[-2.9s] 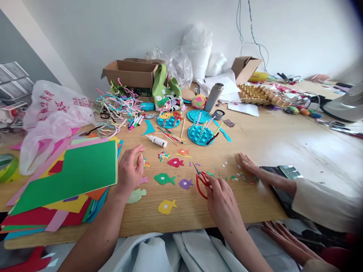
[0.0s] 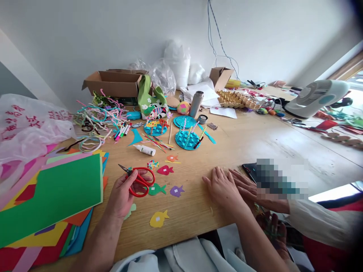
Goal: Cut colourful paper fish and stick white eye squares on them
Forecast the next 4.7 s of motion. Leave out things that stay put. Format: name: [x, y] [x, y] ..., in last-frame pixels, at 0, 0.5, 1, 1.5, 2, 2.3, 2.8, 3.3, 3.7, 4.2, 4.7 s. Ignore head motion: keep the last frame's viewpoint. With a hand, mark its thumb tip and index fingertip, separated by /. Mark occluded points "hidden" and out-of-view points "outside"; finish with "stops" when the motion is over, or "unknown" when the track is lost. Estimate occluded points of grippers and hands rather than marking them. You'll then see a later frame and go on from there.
red-handled scissors: [139, 179] [137, 179] [138, 179] [135, 177] [115, 180] [92, 230] [98, 246] [98, 248] [99, 249] [122, 233] [171, 202]
short yellow paper strip: [172, 162] [172, 162] [172, 162] [172, 162] [172, 162] [172, 162] [172, 162] [172, 162] [176, 165] [179, 167] [182, 169]
left hand: [139, 171]/[144, 172] [137, 171]/[143, 171] [137, 171]/[143, 171] [133, 169]/[140, 170] [106, 172]/[120, 171] [86, 219]/[101, 214] [96, 233]/[106, 231] [97, 235]/[103, 235] [95, 236]/[105, 236] [119, 219]/[132, 220] [168, 193]/[174, 192]
right hand: [202, 176]/[209, 168] [206, 172]/[205, 174] [202, 182]/[208, 169] [213, 206]/[210, 186] [204, 183]/[202, 173] [182, 198]/[177, 190] [185, 172]/[181, 169] [182, 169]/[178, 164] [184, 168]/[183, 169] [188, 166]/[189, 168] [176, 210]/[181, 201]

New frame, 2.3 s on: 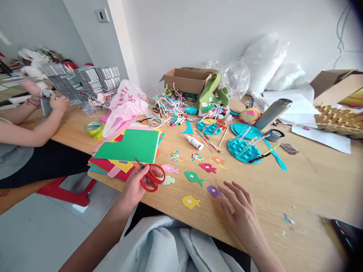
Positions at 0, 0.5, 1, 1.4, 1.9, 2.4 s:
red-handled scissors: [150, 175] [149, 187] [149, 188] [149, 189] [168, 188] [212, 192]
short yellow paper strip: [218, 165] [218, 165] [218, 165] [222, 168] [225, 170] [228, 174]
left hand: [151, 165]/[157, 169] [151, 178]/[155, 181] [151, 180]/[153, 182] [151, 179]/[154, 184] [170, 177]/[176, 184] [214, 182]/[217, 186]
right hand: [221, 198]/[217, 189] [233, 177]/[229, 172] [229, 173]/[224, 167] [232, 173]/[228, 175] [239, 173]/[238, 176] [217, 200]/[224, 196]

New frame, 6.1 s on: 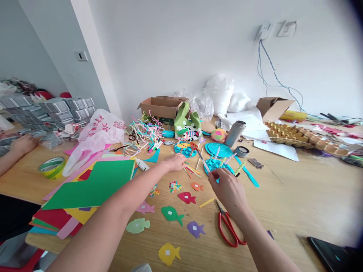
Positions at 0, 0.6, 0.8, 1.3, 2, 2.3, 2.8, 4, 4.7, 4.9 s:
long pale pink paper strip: [204, 162] [216, 173] [217, 173] [215, 174] [214, 178] [215, 178] [215, 180] [221, 184] [212, 184] [212, 183]
bunch of thin coloured paper strips: [191, 170] [187, 169] [188, 169] [181, 170] [178, 170] [183, 172] [180, 173] [179, 168] stops
left hand: [187, 166]/[188, 162] [180, 168]/[182, 165] [179, 168]/[180, 169] [172, 167]/[172, 169] [167, 166]/[171, 165] [177, 166]/[181, 164] [173, 165]/[177, 167] [171, 165]/[175, 161] [168, 171]/[171, 168] [167, 166]/[172, 166]
right hand: [211, 174]/[211, 179] [223, 191]/[223, 194] [224, 192]/[224, 196] [222, 193]/[222, 197] [223, 199]/[223, 203] [223, 199]/[223, 203] [223, 201]/[223, 205] [228, 210]/[229, 212] [220, 204]/[220, 207] [221, 205]/[220, 209]

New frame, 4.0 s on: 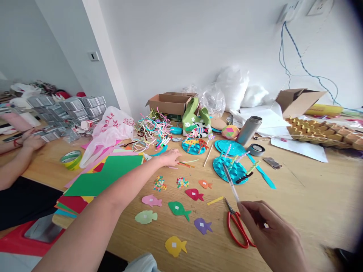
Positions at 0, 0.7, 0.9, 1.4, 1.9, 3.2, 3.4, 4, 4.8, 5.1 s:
long pale pink paper strip: [231, 183] [221, 181] [221, 181] [223, 180] [203, 162] [186, 158] [188, 157] [192, 159] hidden hidden
bunch of thin coloured paper strips: [186, 164] [184, 166] [184, 164] [190, 166] [173, 169] [173, 169] [173, 169] [172, 169] [179, 171] [180, 169]
left hand: [178, 162]/[183, 158] [175, 167]/[178, 165] [174, 163]/[179, 163] [187, 166]/[190, 167] [175, 158]/[180, 157] unknown
right hand: [238, 209]/[239, 211] [229, 202]/[229, 206] [230, 203]/[230, 208] [231, 204]/[232, 208] [211, 173]/[211, 177] [195, 162]/[194, 164] [199, 171]/[193, 170] [194, 173]/[190, 173] [181, 163]/[181, 162] [175, 161]/[178, 158]

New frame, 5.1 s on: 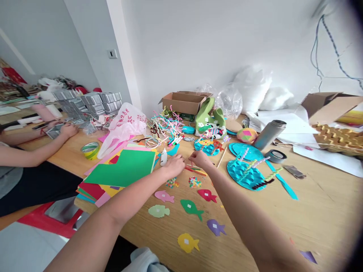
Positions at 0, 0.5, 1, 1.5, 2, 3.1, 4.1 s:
red-handled scissors: [250, 235] [250, 235] [250, 235] [250, 235] [257, 252] [258, 249] [258, 249]
bunch of thin coloured paper strips: [194, 168] [192, 168] [191, 168] [189, 169] [189, 169] [189, 169] [184, 167]
left hand: [183, 166]/[183, 168] [180, 165]/[181, 166] [178, 163]/[179, 164] [174, 168]/[175, 156] [168, 167]/[169, 156] stops
right hand: [187, 160]/[189, 157] [185, 163]/[185, 159] [206, 173]/[204, 176] [255, 212]/[262, 218] [254, 233]/[257, 236] [232, 204]/[229, 206] [202, 170]/[198, 169]

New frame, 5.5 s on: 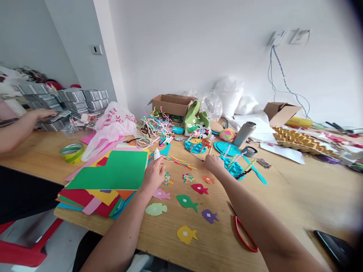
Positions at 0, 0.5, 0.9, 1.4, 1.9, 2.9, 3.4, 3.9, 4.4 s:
large blue woven paper disc with pipe cleaners: [233, 168] [233, 168] [230, 167] [234, 170] [203, 162] [186, 159] [186, 162] stops
left hand: [162, 167]/[166, 157] [185, 168]/[184, 159] [220, 156]/[218, 157] [216, 158]/[215, 159] [186, 163]/[181, 153] [169, 157]/[169, 153] [171, 157]/[170, 150] [170, 157]/[169, 152] [168, 157]/[166, 158]
right hand: [201, 161]/[204, 159] [264, 170]/[263, 172] [257, 161]/[251, 164] [270, 169]/[259, 169] [238, 165]/[230, 164] [203, 169]/[200, 169] [202, 152]/[200, 152] [198, 152]/[202, 153] [201, 154]/[198, 150]

